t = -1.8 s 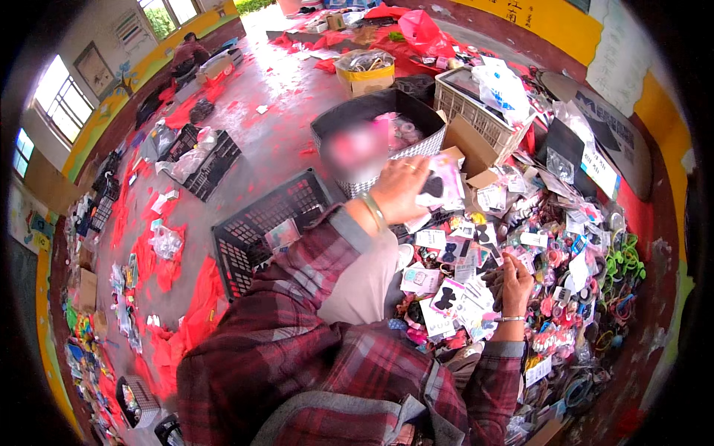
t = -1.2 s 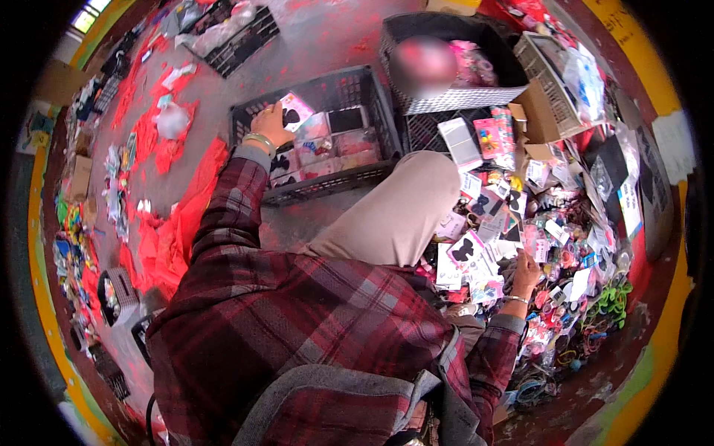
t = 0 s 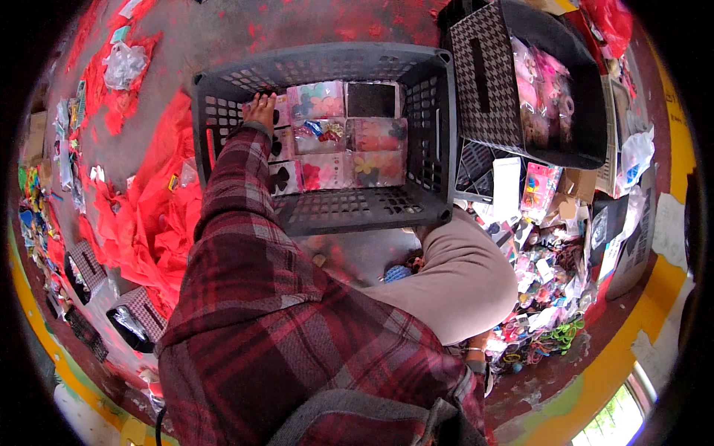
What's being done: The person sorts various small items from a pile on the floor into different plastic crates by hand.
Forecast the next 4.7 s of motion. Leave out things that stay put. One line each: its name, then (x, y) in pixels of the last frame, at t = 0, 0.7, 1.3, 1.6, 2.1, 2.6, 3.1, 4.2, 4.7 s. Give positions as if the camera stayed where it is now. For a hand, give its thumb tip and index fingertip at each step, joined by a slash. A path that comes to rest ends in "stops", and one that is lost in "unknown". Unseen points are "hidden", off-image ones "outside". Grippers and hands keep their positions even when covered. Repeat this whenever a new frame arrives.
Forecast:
grey wiping cloth: hidden hidden (462, 331) (504, 346) (514, 390) (512, 401) (518, 381) (554, 345) (552, 347)
black bow packet with white card: (463, 280) (463, 280) (463, 280) (463, 280) (463, 269) (461, 265) (505, 333) (542, 358) (545, 355)
left hand: (264, 121)/(272, 92) (287, 123)/(285, 103) (302, 88)/(306, 77) (593, 199)/(603, 186) (460, 276)/(455, 261) (453, 272)/(461, 242) (499, 328)/(507, 317) (551, 343)/(547, 344) (549, 342)/(549, 342)
right hand: (468, 318)/(473, 314) (466, 315)/(472, 311) (478, 325)/(477, 316) (522, 347)/(518, 338) (526, 396)/(531, 385) (523, 402)/(532, 391) (528, 389)/(532, 378) (563, 346)/(572, 341) (558, 350)/(566, 346)

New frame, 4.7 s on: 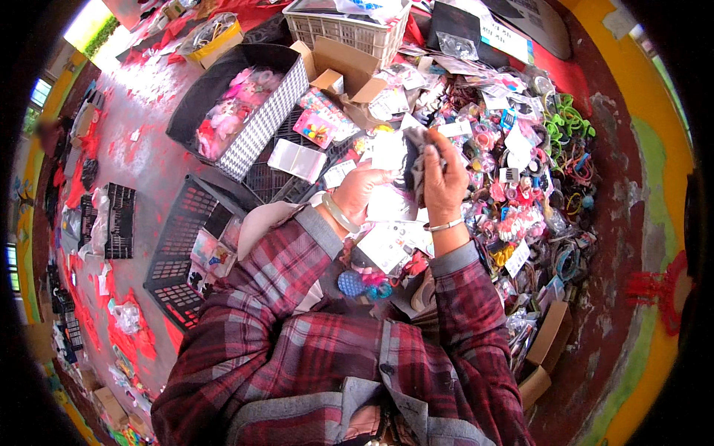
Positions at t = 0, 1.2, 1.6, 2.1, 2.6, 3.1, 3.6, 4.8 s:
grey wiping cloth: (417, 158) (465, 165) (395, 169) (387, 192) (433, 198) (461, 187) (382, 189) (450, 182)
black bow packet with white card: (390, 178) (405, 184) (377, 167) (362, 131) (399, 153) (441, 150) (391, 147) (406, 180)
black bow packet with white card: hidden hidden hidden (333, 122) (363, 165) (355, 141) hidden hidden
left hand: (392, 167)/(407, 163) (385, 187)/(402, 176) (376, 160)/(390, 159) (343, 128)/(364, 123) (368, 151)/(382, 148) (348, 129)/(361, 122) (379, 149)/(393, 147) (388, 171)/(408, 157)
right hand: (429, 148)/(433, 134) (474, 139)/(474, 138) (394, 165)/(402, 141) (395, 193)/(384, 188) (432, 155)/(426, 159) (461, 158)/(463, 164) (394, 175)/(393, 168) (459, 156)/(453, 145)

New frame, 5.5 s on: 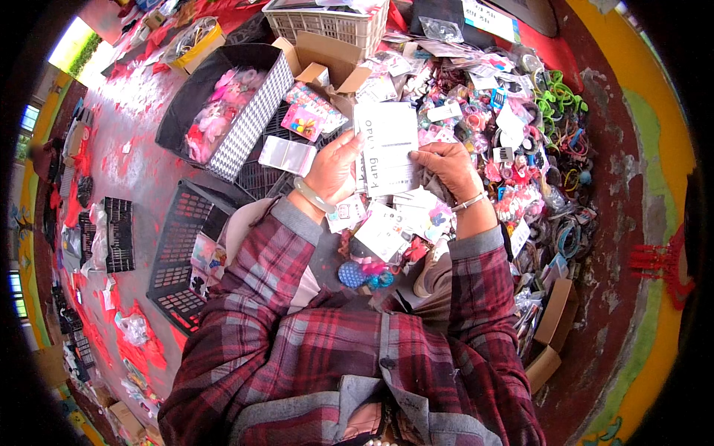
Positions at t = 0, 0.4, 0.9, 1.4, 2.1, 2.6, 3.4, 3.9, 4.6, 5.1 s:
grey wiping cloth: (433, 182) (446, 190) (462, 173) (444, 160) (392, 140) (410, 161) (446, 167) (430, 186) (410, 171) (382, 177)
black bow packet with white card: (389, 151) (396, 161) (438, 117) (373, 148) (389, 186) (378, 151) (367, 137) (383, 150) (387, 142) (392, 143)
left hand: (360, 134)/(380, 128) (363, 145)/(387, 140) (321, 115)/(345, 106) (352, 132)/(367, 131) (391, 162)/(405, 157) (368, 141)/(382, 135) (342, 123)/(360, 118) (367, 134)/(382, 132) (359, 128)/(385, 127) (371, 153)/(391, 153)
right hand: (413, 155)/(413, 159) (423, 167)/(423, 171) (460, 134)/(455, 137) (447, 129)/(440, 129) (404, 138)/(407, 120) (409, 147)/(412, 122) (443, 139)/(435, 135) (409, 161)/(414, 162) (419, 161)/(414, 148) (384, 159)/(381, 139)

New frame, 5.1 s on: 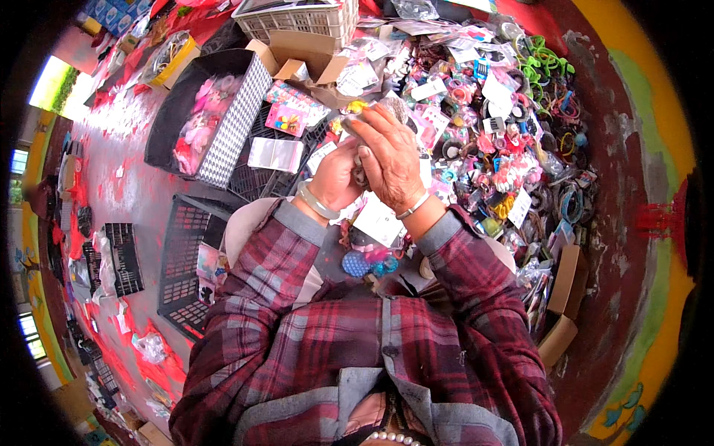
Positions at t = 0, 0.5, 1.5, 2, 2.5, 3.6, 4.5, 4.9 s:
grey wiping cloth: (366, 162) (441, 134) (415, 168) (407, 165) (397, 170) (437, 162) (417, 167) (421, 170)
black bow packet with white card: (373, 126) (379, 126) (370, 135) (362, 143) (359, 144) (390, 149) (377, 162) (380, 161)
black bow packet with white card: hidden hidden hidden (330, 123) (321, 160) (345, 151) hidden hidden
left hand: (353, 139)/(374, 136) (343, 135)/(362, 115) (328, 115)/(358, 104) (330, 115)/(364, 112) (369, 143)/(380, 132) (338, 126)/(342, 129) (366, 142)/(371, 129) (375, 146)/(380, 131)
right hand: (366, 143)/(360, 123) (451, 111)/(444, 100) (401, 130)/(402, 131) (396, 132)/(397, 135) (391, 136)/(391, 139) (421, 131)/(423, 137) (400, 140)/(401, 141) (405, 140)/(406, 142)

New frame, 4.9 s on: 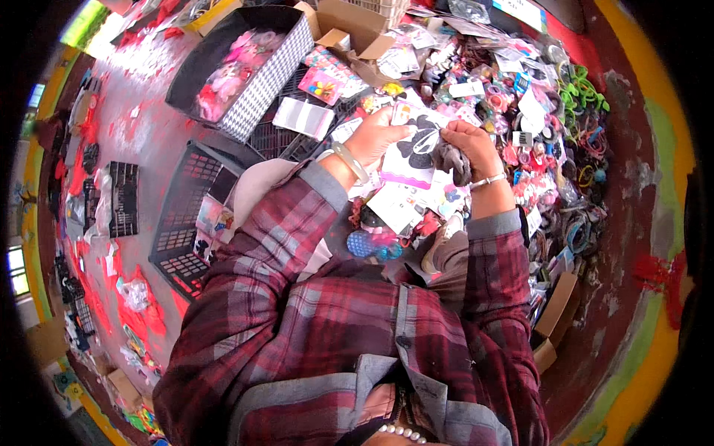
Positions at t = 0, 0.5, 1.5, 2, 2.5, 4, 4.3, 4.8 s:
grey wiping cloth: (452, 163) (452, 163) (342, 183) (261, 208) (246, 200) (233, 206) (348, 125) (471, 149)
black bow packet with white card: (414, 145) (396, 121) (242, 139) (206, 250) (214, 250) hidden hidden hidden
left hand: (414, 129)/(421, 116) (388, 105)/(394, 91) (232, 152)/(237, 142) (206, 260)/(202, 261) (218, 253)/(219, 257) (227, 241)/(215, 234) (209, 236)/(208, 233) (255, 84)/(261, 70)
right hand: (442, 131)/(443, 133) (436, 132)/(436, 125) (325, 137)/(323, 122) (247, 174)/(248, 174) (232, 171)/(245, 172) (230, 176)/(229, 182) (358, 80)/(340, 82) (498, 140)/(477, 133)

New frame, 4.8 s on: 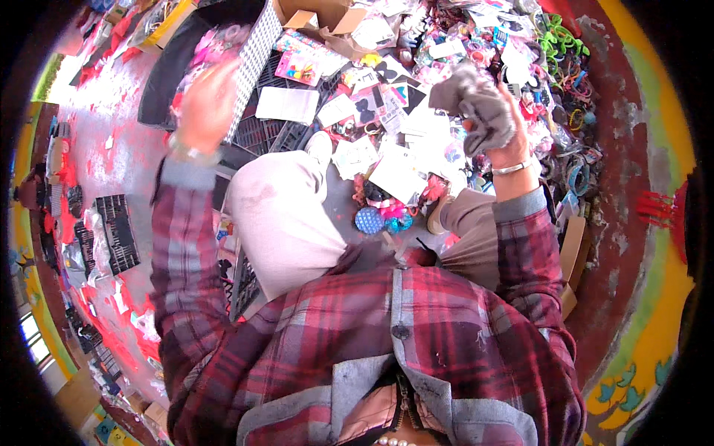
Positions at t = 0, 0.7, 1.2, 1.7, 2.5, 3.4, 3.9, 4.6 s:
grey wiping cloth: (474, 107) (505, 137) (483, 138) (497, 127) (427, 115) (419, 107) (469, 90) (396, 118)
black bow packet with pink border: (336, 110) (332, 112) (339, 96) (389, 119) (418, 87) (410, 102) (412, 88) (392, 60)
left hand: (234, 76)/(238, 61) (346, 122)/(333, 113) (342, 107)/(339, 106) (388, 119)/(387, 118) (401, 72)/(434, 71) (391, 67)/(424, 66) (396, 75)/(417, 68) (346, 35)/(378, 27)
right hand: (500, 95)/(478, 89) (521, 107)/(513, 120) (492, 107)/(479, 117) (518, 106)/(505, 103) (424, 118)/(431, 82) (422, 101)/(424, 70) (487, 77)/(476, 67) (405, 131)/(395, 106)

